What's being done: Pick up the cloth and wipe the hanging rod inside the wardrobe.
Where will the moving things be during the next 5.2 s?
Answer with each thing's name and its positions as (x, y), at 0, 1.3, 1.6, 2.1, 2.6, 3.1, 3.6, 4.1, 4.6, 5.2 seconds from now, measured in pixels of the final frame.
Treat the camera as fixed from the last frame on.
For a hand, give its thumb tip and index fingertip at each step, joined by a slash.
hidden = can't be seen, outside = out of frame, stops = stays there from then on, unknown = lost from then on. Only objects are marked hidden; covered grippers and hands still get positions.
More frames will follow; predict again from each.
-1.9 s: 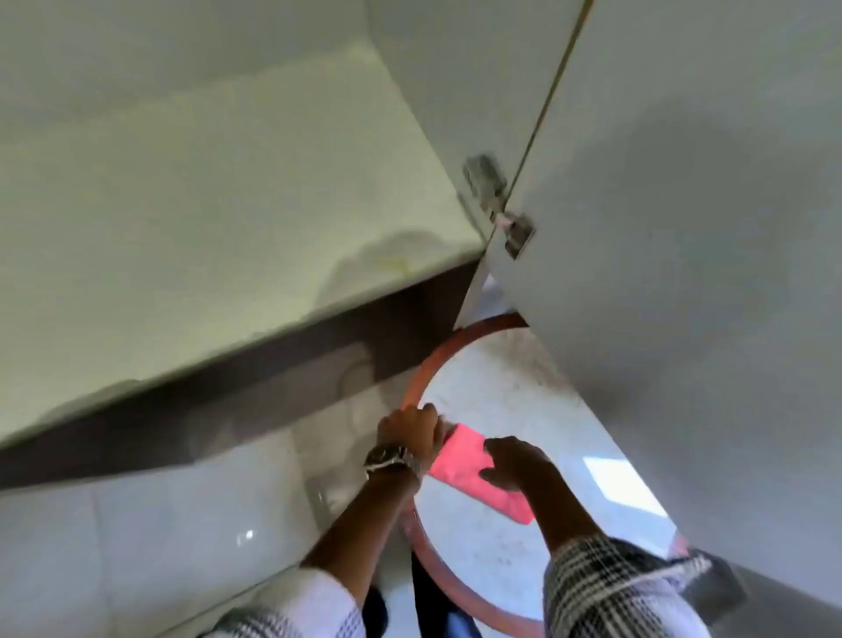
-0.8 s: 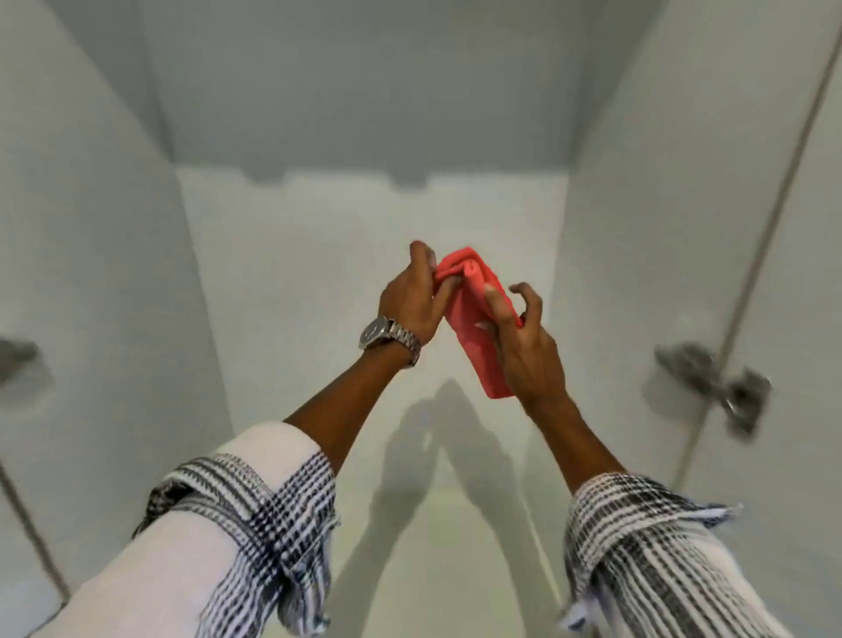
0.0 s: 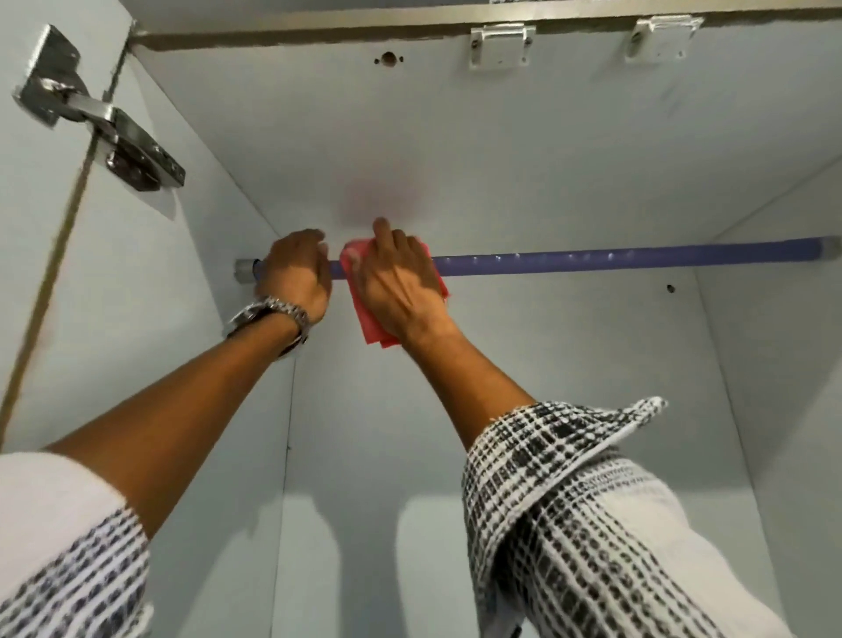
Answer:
red cloth: (375, 292) (680, 289) (772, 292) (717, 302) (427, 315) (307, 257) (498, 262) (733, 281) (717, 290) (358, 281)
left hand: (318, 252)/(321, 247) (608, 291)/(592, 240) (693, 292)/(672, 239) (589, 293)/(578, 243) (349, 294)/(330, 248) (273, 305)/(266, 251) (452, 307)/(439, 250) (657, 299)/(650, 238) (577, 303)/(574, 244) (340, 319)/(327, 252)
right hand: (361, 272)/(367, 252) (652, 265)/(665, 236) (739, 254)/(751, 224) (678, 233)/(697, 253) (412, 244)/(440, 266) (326, 285)/(318, 246) (509, 280)/(510, 239) (694, 275)/(719, 228) (663, 274)/(698, 253) (360, 305)/(380, 257)

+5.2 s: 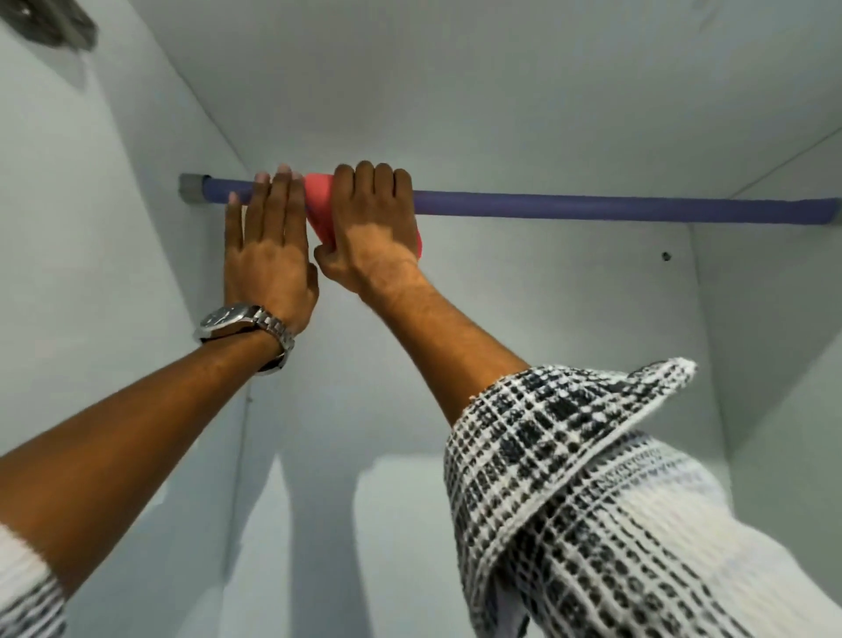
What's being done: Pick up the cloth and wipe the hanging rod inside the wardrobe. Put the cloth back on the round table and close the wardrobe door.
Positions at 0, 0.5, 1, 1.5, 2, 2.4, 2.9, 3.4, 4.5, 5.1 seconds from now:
red cloth: (324, 208) (325, 191) (682, 232) outside hidden hidden hidden hidden hidden hidden
left hand: (303, 257)/(288, 171) (286, 265)/(274, 179) (638, 247)/(660, 177) (797, 262)/(801, 156) unknown
right hand: (326, 241)/(352, 186) (378, 219)/(360, 169) (648, 268)/(707, 182) outside unknown

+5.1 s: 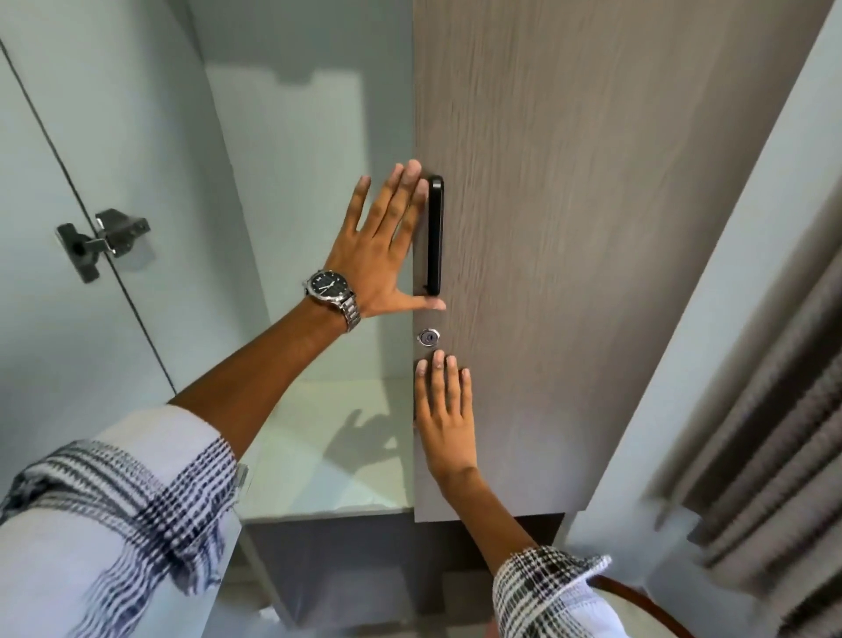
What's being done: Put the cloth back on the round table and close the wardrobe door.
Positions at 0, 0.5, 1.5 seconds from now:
wardrobe door with black handle and lock: (572, 237) (506, 293) (506, 293)
plain wardrobe door: (53, 329) (53, 329) (222, 223)
left hand: (446, 299)/(413, 181) (125, 241)/(8, 81) (441, 219)/(379, 140)
right hand: (436, 414)/(432, 363) (149, 552)/(238, 438) (382, 372)/(416, 331)

